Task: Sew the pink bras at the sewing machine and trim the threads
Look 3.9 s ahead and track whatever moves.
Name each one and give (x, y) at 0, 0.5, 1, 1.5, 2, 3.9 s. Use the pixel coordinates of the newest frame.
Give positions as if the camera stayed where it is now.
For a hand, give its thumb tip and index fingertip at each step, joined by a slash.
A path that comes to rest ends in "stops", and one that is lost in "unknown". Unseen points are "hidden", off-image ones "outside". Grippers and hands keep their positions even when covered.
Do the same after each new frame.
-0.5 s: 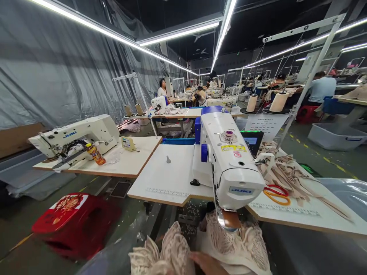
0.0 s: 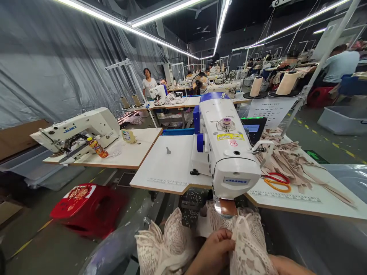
pale pink lace bra: (245, 241) (250, 257) (251, 260) (247, 260) (249, 253) (243, 243)
pale pink bra strap: hidden hidden hidden (251, 167) (263, 228) (252, 232)
left hand: (236, 235)/(236, 244) (249, 240)/(237, 252) (256, 241)/(251, 259) (245, 240)/(241, 257) (244, 232)/(242, 245) (244, 240)/(239, 235)

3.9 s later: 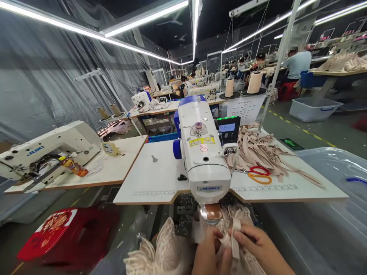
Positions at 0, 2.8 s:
pale pink lace bra: (232, 243) (225, 234)
left hand: (229, 243)/(225, 238) (213, 212)/(218, 211)
right hand: (230, 228)/(232, 243) (213, 189)/(218, 190)

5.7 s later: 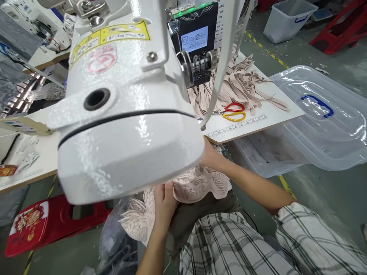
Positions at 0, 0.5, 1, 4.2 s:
pale pink lace bra: (195, 186) (191, 192) (192, 192) (201, 179)
left hand: (169, 178)/(173, 176) (173, 179)/(172, 195) (174, 179)/(174, 182) (190, 203)/(191, 208)

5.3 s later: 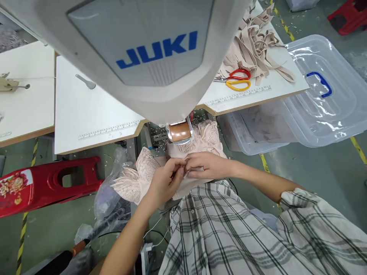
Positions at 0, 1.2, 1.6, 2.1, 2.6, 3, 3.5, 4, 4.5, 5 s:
pale pink lace bra: (200, 149) (204, 146) (205, 145) (198, 158) (196, 158) (197, 159) (193, 153) (190, 154) (194, 149) (199, 143)
left hand: (181, 169)/(185, 166) (182, 167)/(183, 172) (182, 161)/(186, 163) (180, 157)/(185, 156) (180, 152)/(185, 151) (182, 148)/(184, 152) (169, 143)/(177, 136) (167, 143)/(176, 135) (171, 141)/(180, 133) (174, 138)/(181, 129)
right hand: (189, 175)/(188, 177) (189, 175)/(192, 181) (187, 171)/(187, 177) (190, 144)/(190, 151) (190, 150)/(186, 155) (189, 151)/(184, 153) (187, 128)/(187, 136) (186, 133)/(179, 130) (191, 133)/(186, 123) (186, 120)/(174, 113)

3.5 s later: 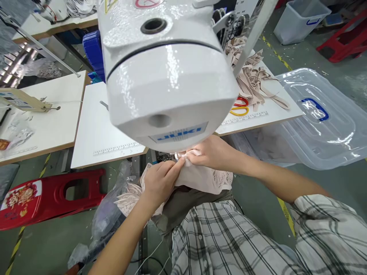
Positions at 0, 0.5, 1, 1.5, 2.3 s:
pale pink lace bra: (198, 176) (195, 176) (198, 172) (203, 166) (203, 165)
right hand: (192, 153)/(192, 159) (192, 157)/(185, 153) (196, 157)/(191, 147) (192, 145)/(181, 139) (192, 146)/(182, 139)

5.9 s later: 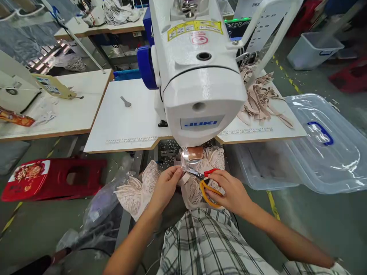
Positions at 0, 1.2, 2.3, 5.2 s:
pale pink lace bra: (201, 177) (195, 176) (209, 180) (198, 165)
red and yellow scissors: (206, 183) (198, 180) (242, 122) hidden
left hand: (185, 168)/(188, 171) (178, 166)/(181, 171) (201, 168)/(199, 183) (183, 156)/(187, 154)
right hand: (208, 189)/(204, 178) (205, 185)/(201, 178) (208, 162)/(204, 168) (201, 138)/(197, 135)

